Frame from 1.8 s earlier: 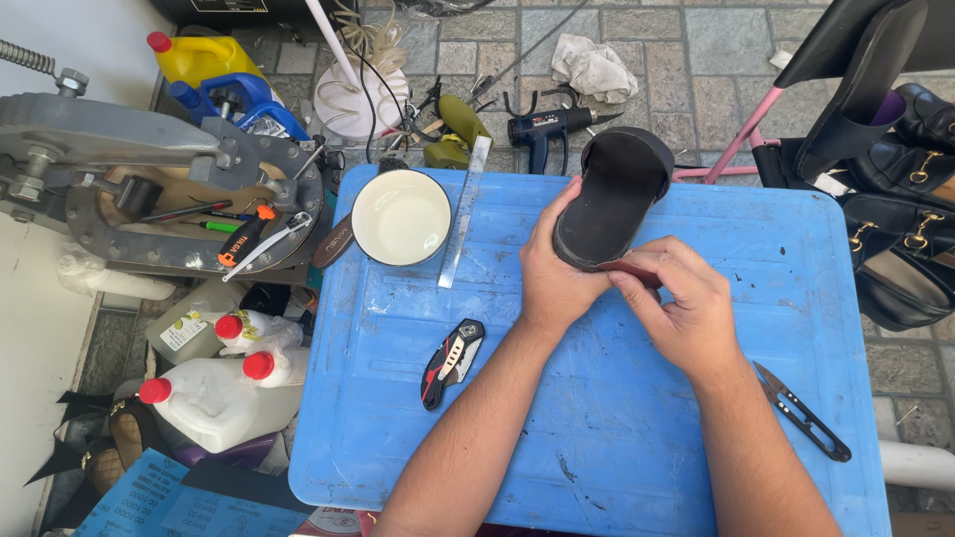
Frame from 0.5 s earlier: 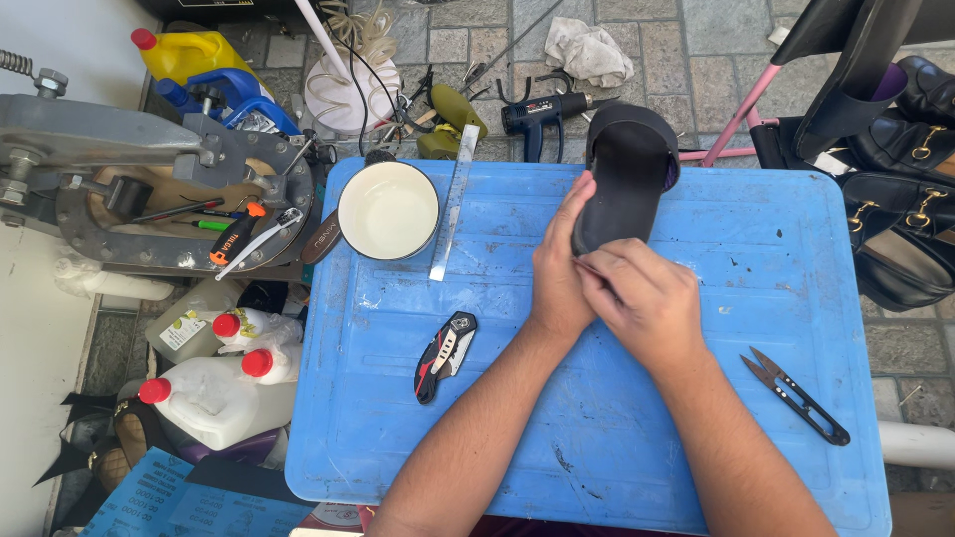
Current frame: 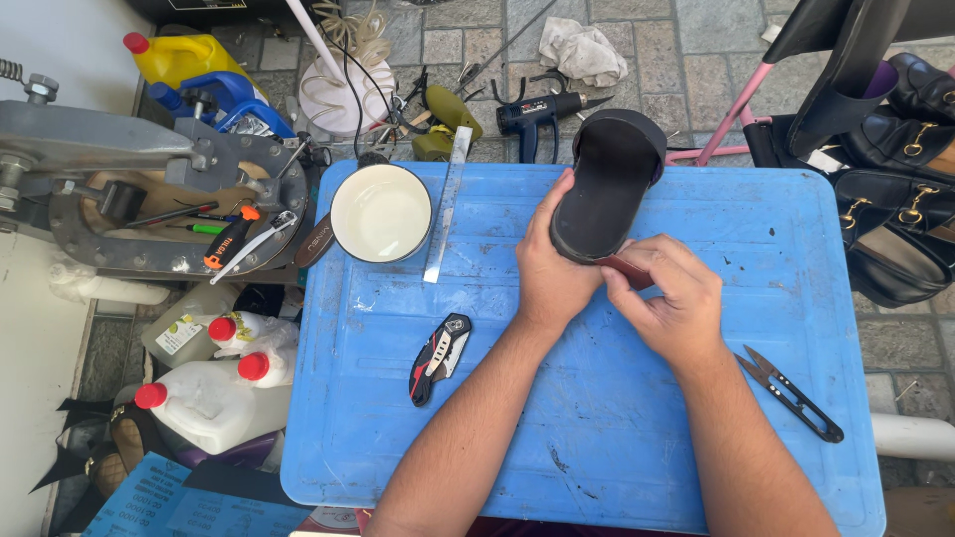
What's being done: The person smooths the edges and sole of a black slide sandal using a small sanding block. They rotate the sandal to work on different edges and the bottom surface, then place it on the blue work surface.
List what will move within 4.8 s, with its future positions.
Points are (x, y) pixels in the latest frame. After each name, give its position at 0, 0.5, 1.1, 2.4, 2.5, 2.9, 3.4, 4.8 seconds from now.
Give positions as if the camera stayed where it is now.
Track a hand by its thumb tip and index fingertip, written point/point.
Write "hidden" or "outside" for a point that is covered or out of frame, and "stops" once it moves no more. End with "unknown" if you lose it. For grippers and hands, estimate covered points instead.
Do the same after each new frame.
small reddish-brown sanding block: (627, 270) (606, 267) (621, 273) (611, 266) (622, 267) (619, 266) (620, 267) (649, 260)
left hand: (622, 246)/(569, 175) (616, 248)/(574, 180) (620, 252)/(580, 181) (624, 246)/(585, 176) (623, 251)/(583, 180) (618, 252)/(580, 179) (620, 251)/(583, 179) (643, 257)/(589, 185)
right hand: (608, 270)/(612, 255) (593, 263)/(600, 256) (602, 267)/(612, 258) (600, 263)/(608, 258) (606, 264)/(614, 257) (605, 264)/(612, 257) (606, 265)/(615, 256) (631, 270)/(643, 253)

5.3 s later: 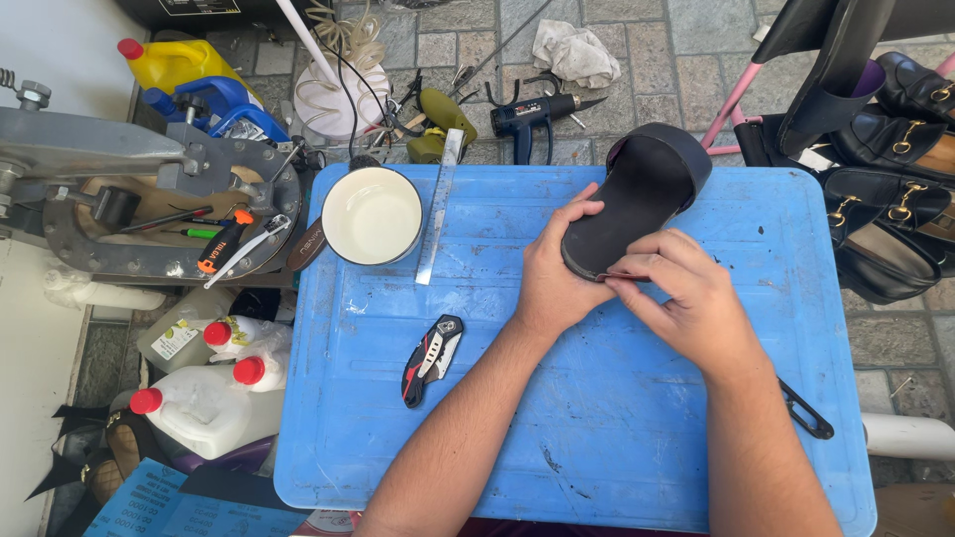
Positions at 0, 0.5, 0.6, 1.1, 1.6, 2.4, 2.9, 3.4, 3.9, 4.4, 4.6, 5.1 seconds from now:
black slide sandal: (637, 198) (638, 197) (639, 198) (642, 195) (649, 192) (650, 193) (652, 189) (653, 188) (653, 189) (653, 193) (656, 188) (643, 197)
small reddish-brown sanding block: (627, 276) (630, 277) (631, 277) (627, 271) (615, 274) (622, 276) (613, 272) (608, 269) (623, 272) (636, 275) (619, 271) (654, 258)
right hand: (612, 286)/(616, 267) (618, 285)/(622, 270) (616, 281)/(621, 268) (608, 275)/(620, 263) (603, 284)/(613, 270) (610, 282)/(621, 269) (608, 280)/(619, 270) (603, 279)/(617, 267) (612, 278)/(620, 264) (618, 280)/(635, 266) (610, 281)/(621, 267) (640, 271)/(644, 243)

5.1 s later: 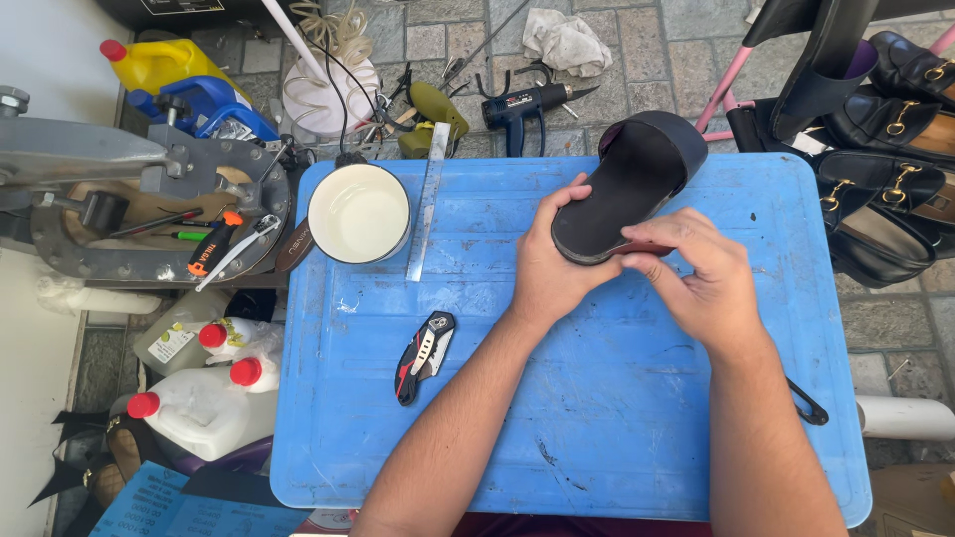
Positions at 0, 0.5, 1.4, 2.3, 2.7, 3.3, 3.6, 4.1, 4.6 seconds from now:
black slide sandal: (630, 186) (633, 193) (644, 187) (636, 192) (648, 215) (643, 204) (655, 198) (642, 186) (606, 199)
small reddish-brown sanding block: (642, 248) (620, 262) (576, 278) (634, 245) (671, 285) (668, 281) (669, 298) (698, 298) (702, 299)
left hand: (627, 258)/(586, 189) (614, 275)/(586, 209) (612, 266)/(588, 222) (622, 272)/(582, 217) (614, 253)/(589, 216) (615, 256)/(616, 240) (635, 245)/(630, 220) (653, 274)/(662, 211) (635, 281)/(660, 252)
right hand: (628, 261)/(631, 233) (612, 271)/(612, 254) (571, 289)/(569, 272) (626, 251)/(639, 241) (669, 279)/(684, 261) (683, 304)/(672, 286) (666, 300)/(668, 260) (670, 304)/(672, 277) (681, 306)/(675, 280)

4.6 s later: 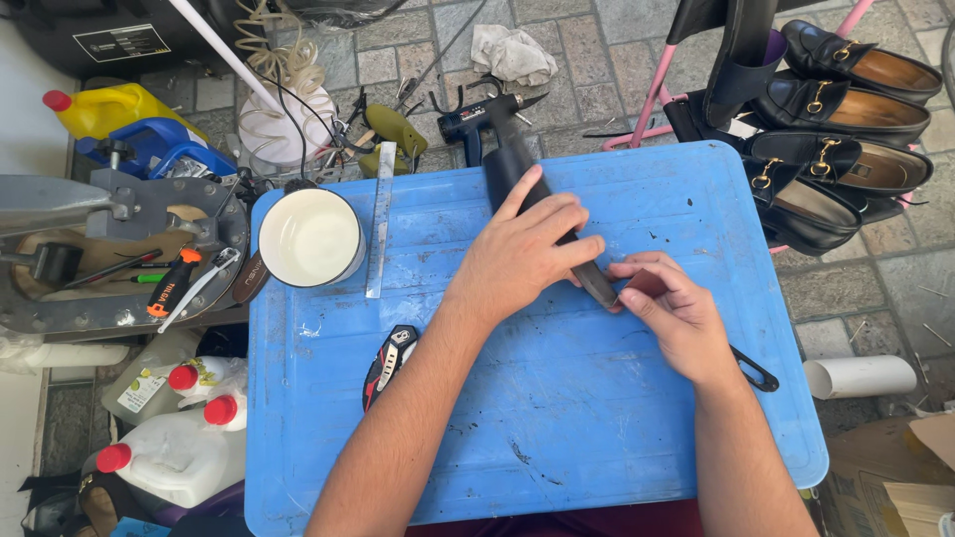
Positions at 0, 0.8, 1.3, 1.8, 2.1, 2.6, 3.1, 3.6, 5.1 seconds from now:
black slide sandal: (540, 201) (488, 276) stops
small reddish-brown sanding block: (643, 286) (638, 266) (622, 273) (628, 265) (623, 265) (620, 259) hidden hidden hidden
left hand: (577, 276)/(595, 246) (585, 274)/(568, 242) stops
right hand: (624, 295)/(617, 271) (623, 262)/(628, 251) (615, 269)/(618, 257) (620, 266)/(623, 255) (617, 266)/(620, 255) (612, 272)/(614, 262) (617, 269)/(619, 257) (614, 272)/(617, 258) (612, 269)/(612, 249)

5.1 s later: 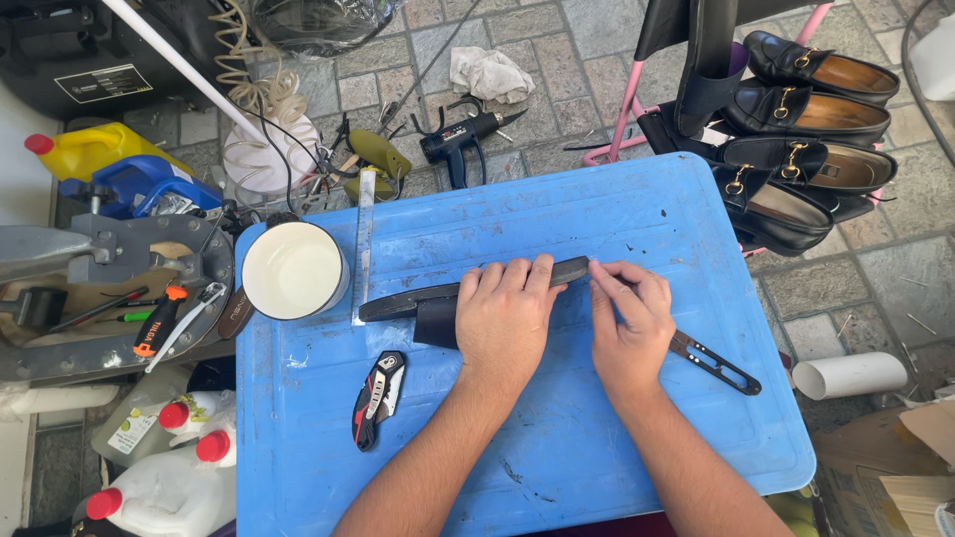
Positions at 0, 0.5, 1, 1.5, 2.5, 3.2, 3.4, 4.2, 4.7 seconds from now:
black slide sandal: (469, 297) (466, 297) (467, 299) (467, 298) (470, 297) (479, 325) stops
small reddish-brown sanding block: hidden hidden hidden hidden (588, 267) (601, 258) stops
right hand: (592, 282)/(590, 263) (584, 288)/(583, 269) (591, 281)/(591, 263) (616, 275)/(614, 253) (574, 286)/(574, 258) (596, 263)/(593, 244) (592, 265)/(588, 250) (589, 267)/(584, 251) (588, 278)/(582, 258)

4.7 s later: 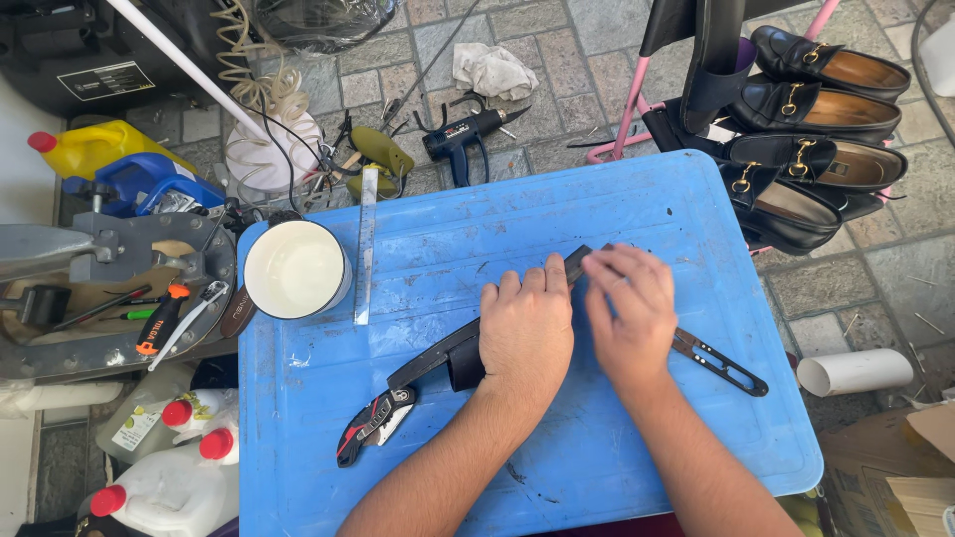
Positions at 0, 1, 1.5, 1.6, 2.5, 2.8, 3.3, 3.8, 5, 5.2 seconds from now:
black slide sandal: (482, 325) (482, 324) (480, 325) (480, 322) (479, 325) (482, 325) (482, 323) (482, 310) (473, 223) (474, 221)
small reddish-brown sanding block: (607, 257) (606, 260) (617, 256) (601, 257) (616, 265) (606, 266) (612, 260) (628, 257) (600, 279) (582, 290)
left hand: (559, 289)/(549, 263) (561, 286)/(548, 262) (564, 286)/(545, 265) (561, 284)/(545, 270) (566, 288)/(548, 262) (564, 288)/(549, 268) (563, 288)/(550, 258) (571, 291)/(561, 255) (575, 241)/(553, 247) (571, 237)/(540, 252)
right hand: (594, 280)/(588, 260) (589, 285)/(584, 264) (594, 270)/(592, 251) (586, 287)/(577, 266) (593, 273)/(593, 251) (585, 282)/(583, 260) (590, 276)/(586, 257) (631, 257)/(628, 247) (597, 277)/(596, 268) (579, 290)/(580, 278)

